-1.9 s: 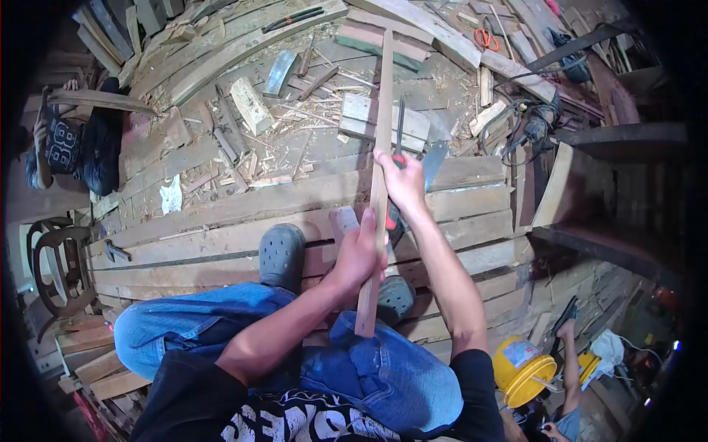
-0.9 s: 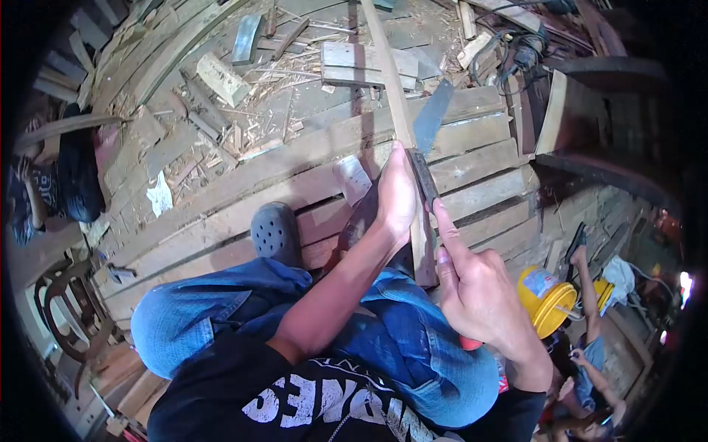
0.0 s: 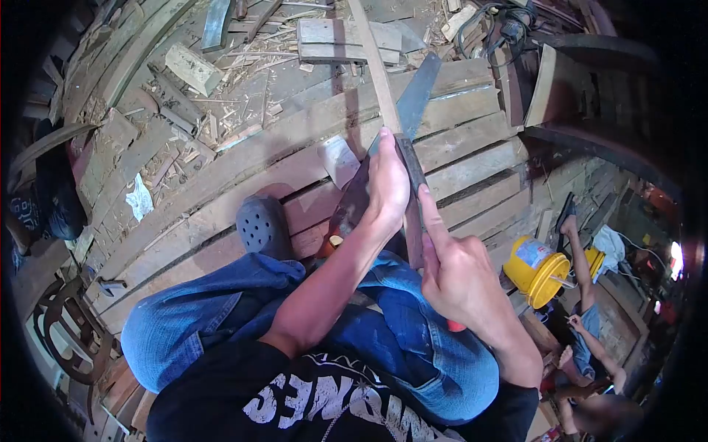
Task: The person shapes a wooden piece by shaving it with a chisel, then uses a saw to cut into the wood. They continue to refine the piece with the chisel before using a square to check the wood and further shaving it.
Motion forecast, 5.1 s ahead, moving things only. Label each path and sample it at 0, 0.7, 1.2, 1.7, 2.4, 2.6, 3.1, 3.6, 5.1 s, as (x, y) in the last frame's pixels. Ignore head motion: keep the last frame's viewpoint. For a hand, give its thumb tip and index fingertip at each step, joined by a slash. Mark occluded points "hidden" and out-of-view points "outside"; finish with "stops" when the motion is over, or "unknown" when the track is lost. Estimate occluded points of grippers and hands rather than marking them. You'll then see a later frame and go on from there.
long curved wooden strip: (391, 115) (384, 109) (380, 105) (379, 105) (377, 105) (377, 108) (376, 105) stops
red-handled chisel: (426, 215) (418, 197) (413, 190) (415, 199) (409, 188) (410, 198) (407, 188) (404, 181) (400, 156)
left hand: (379, 129)/(410, 154) (374, 124)/(407, 150) (373, 123)/(405, 147) (373, 121)/(405, 141) (368, 118)/(401, 141) (365, 120)/(397, 142) (365, 121)/(397, 142) (365, 118)/(399, 143) (362, 119)/(392, 137)
right hand: (435, 244)/(429, 191) (430, 236)/(422, 178) (426, 230)/(419, 169) (422, 222)/(415, 167) (420, 227)/(412, 171) (421, 230)/(412, 173) (419, 226)/(408, 169) (414, 218)/(406, 165) (406, 194)/(402, 146)

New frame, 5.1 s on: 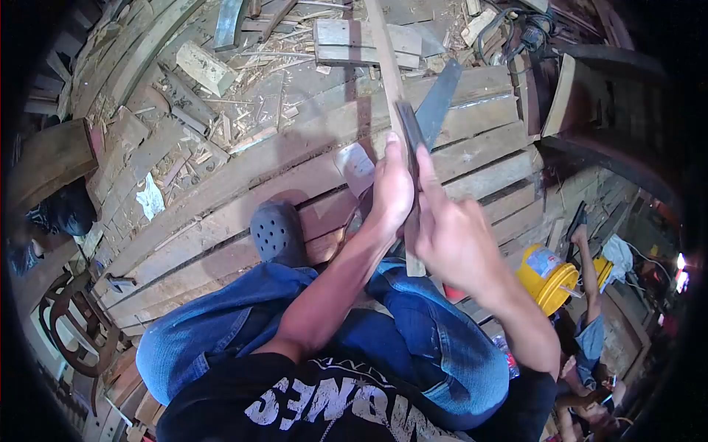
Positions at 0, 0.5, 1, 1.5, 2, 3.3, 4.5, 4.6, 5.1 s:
long curved wooden strip: (396, 115) (397, 112) (389, 110) (389, 112) (388, 113) (380, 109) (386, 121) stops
red-handled chisel: (425, 177) (427, 191) (422, 186) (415, 187) (415, 191) (408, 173) (410, 202) (412, 194) (409, 195)
left hand: (385, 133)/(415, 152) (386, 134)/(418, 155) (378, 105)/(410, 132) (375, 106)/(405, 132) (374, 107)/(403, 134) (374, 106)/(402, 129) (372, 110)/(401, 135) stops
right hand: (429, 216)/(427, 166) (438, 229)/(429, 171) (432, 221)/(424, 165) (419, 223)/(418, 167) (419, 226)/(417, 171) (415, 207)/(412, 154) (415, 233)/(411, 181) (414, 226)/(413, 174) (413, 223)/(408, 171)

